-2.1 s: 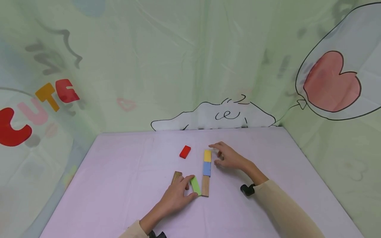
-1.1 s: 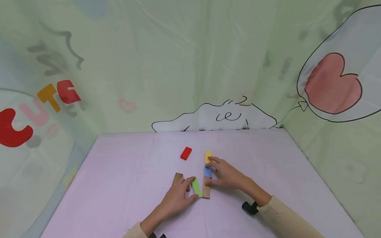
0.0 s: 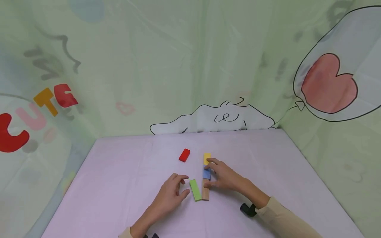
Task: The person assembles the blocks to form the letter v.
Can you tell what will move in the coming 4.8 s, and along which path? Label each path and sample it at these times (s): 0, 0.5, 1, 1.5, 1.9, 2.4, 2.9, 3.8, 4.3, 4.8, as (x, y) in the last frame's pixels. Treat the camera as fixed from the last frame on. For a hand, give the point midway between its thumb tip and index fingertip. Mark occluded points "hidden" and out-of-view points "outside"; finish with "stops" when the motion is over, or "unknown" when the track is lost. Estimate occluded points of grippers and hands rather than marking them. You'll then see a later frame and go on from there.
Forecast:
dark brown wooden block: (176, 181) (176, 181) (176, 183) (177, 183) (177, 183) (176, 176) (177, 174) (184, 174) (187, 174) (188, 174)
left hand: (198, 184) (184, 181) (183, 181) (185, 183) (185, 182) (185, 177) (187, 175) (193, 175) stops

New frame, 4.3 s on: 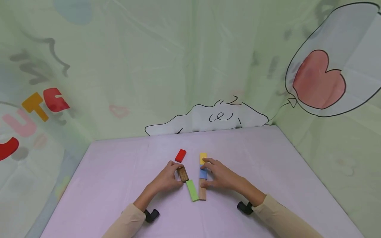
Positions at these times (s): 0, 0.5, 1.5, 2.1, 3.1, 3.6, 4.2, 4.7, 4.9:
left hand: (192, 175) (192, 175) (194, 175) (195, 174) (187, 171) (182, 160) (186, 154) (188, 154) (189, 154)

